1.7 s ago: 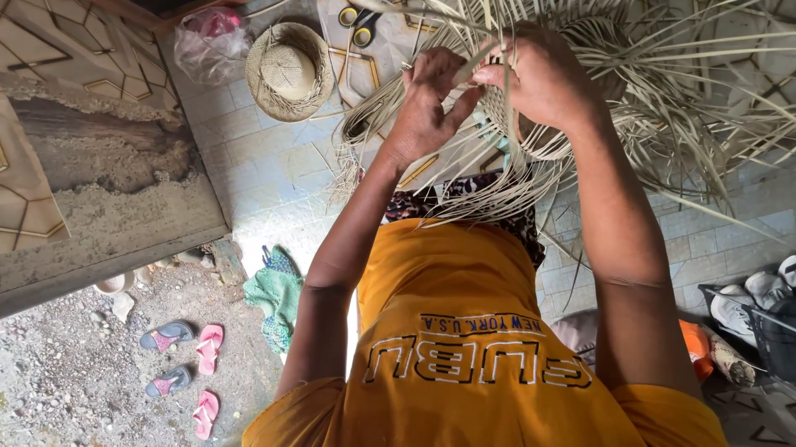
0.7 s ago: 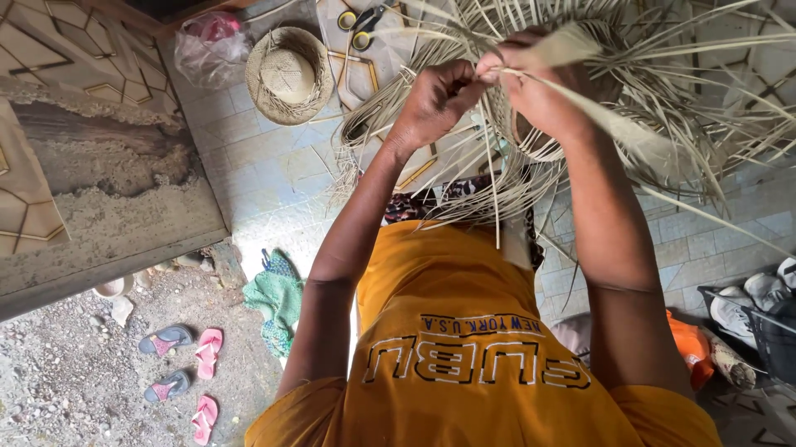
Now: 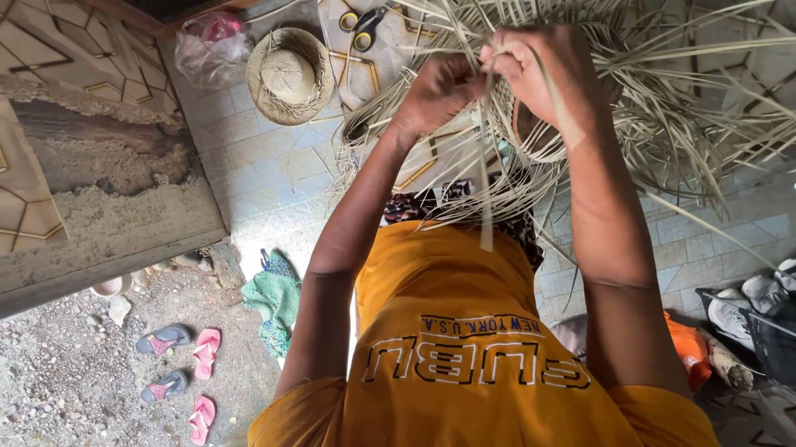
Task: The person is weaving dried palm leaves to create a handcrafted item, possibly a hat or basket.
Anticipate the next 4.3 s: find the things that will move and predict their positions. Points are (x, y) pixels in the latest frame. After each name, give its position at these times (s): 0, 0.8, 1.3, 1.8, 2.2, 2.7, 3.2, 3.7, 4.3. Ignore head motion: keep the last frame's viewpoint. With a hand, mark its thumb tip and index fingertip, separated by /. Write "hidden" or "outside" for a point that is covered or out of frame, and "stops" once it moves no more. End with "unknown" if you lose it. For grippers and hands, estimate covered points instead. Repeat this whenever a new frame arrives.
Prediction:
left hand: (488, 88)/(480, 94) (495, 81)/(498, 87) (502, 80)/(469, 99) (501, 80)/(489, 91) (504, 69)/(501, 75) (503, 78)/(508, 72) (517, 71)/(512, 52) (513, 74)/(512, 73) (516, 86)/(513, 75)
right hand: (486, 60)/(488, 53) (500, 45)/(500, 43) (504, 53)/(497, 53) (511, 52)/(507, 50) (511, 68)/(521, 65) (514, 43)/(536, 53) (538, 59)/(546, 68) (563, 74)/(575, 41) (542, 33)/(545, 24)

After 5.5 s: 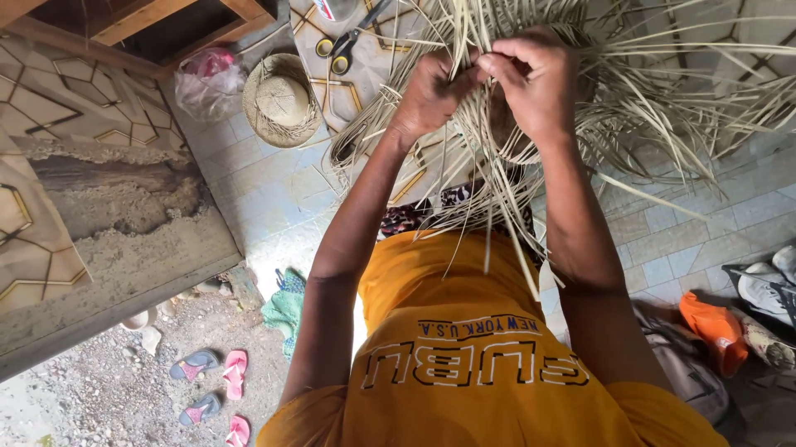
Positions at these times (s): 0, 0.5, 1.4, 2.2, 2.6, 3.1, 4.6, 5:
partly woven palm-leaf hat with loose strands: (535, 94) (530, 96) (536, 91) (533, 88) (523, 91) (516, 89) (524, 90) (526, 91)
left hand: (486, 73)/(476, 93) (483, 75)/(479, 79) (434, 65)/(426, 80) (438, 100)/(445, 94) (445, 98)/(448, 102) (439, 94)/(444, 102) (453, 87)/(453, 88) (462, 86)/(455, 96)
right hand: (480, 54)/(486, 54) (488, 38)/(508, 37) (402, 151)/(382, 140) (500, 88)/(485, 52) (449, 54)/(446, 70) (453, 94)/(456, 94) (463, 68)/(467, 65) (464, 55)/(461, 62)

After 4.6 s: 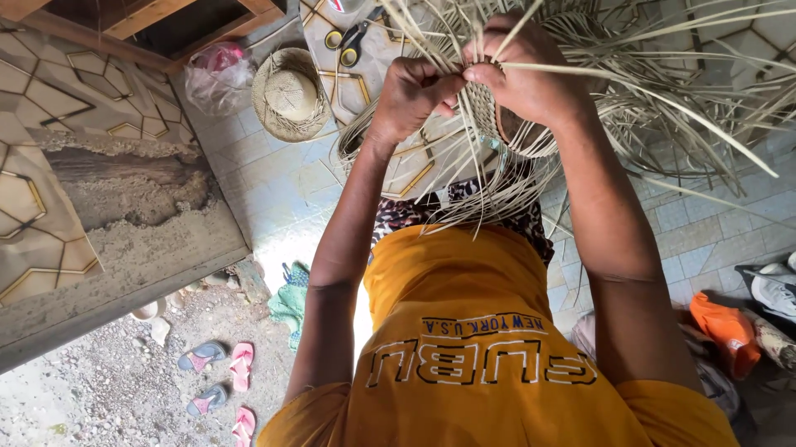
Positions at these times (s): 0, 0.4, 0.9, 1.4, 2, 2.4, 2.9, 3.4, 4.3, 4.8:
left hand: (462, 86)/(462, 87) (471, 85)/(464, 95) (479, 84)/(479, 87) (479, 87)/(479, 84) (481, 79)/(475, 89) (478, 81)/(474, 87) (479, 78)/(478, 84) (480, 71)/(484, 69) (486, 64)/(487, 68) (485, 71)/(483, 69)
right hand: (473, 67)/(477, 64) (473, 54)/(470, 60) (472, 57)/(474, 56) (478, 57)/(472, 58) (487, 57)/(485, 47) (493, 63)/(493, 62) (500, 48)/(502, 49) (497, 48)/(497, 49) (485, 32)/(499, 32) (530, 56)/(509, 49)

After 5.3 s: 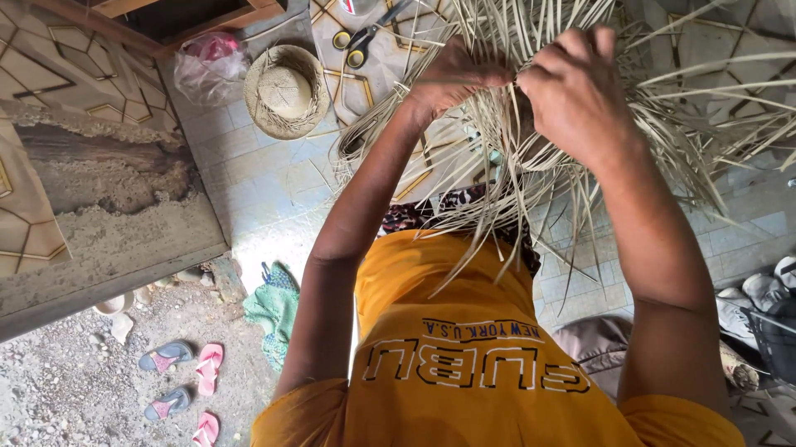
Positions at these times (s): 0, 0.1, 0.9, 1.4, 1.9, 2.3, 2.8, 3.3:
left hand: (509, 82)/(508, 77) (511, 85)/(507, 82) (511, 82)/(505, 87) (503, 74)/(503, 67) (520, 74)/(516, 62) (523, 66)/(518, 73) (513, 83)/(474, 49) (502, 113)/(496, 107)

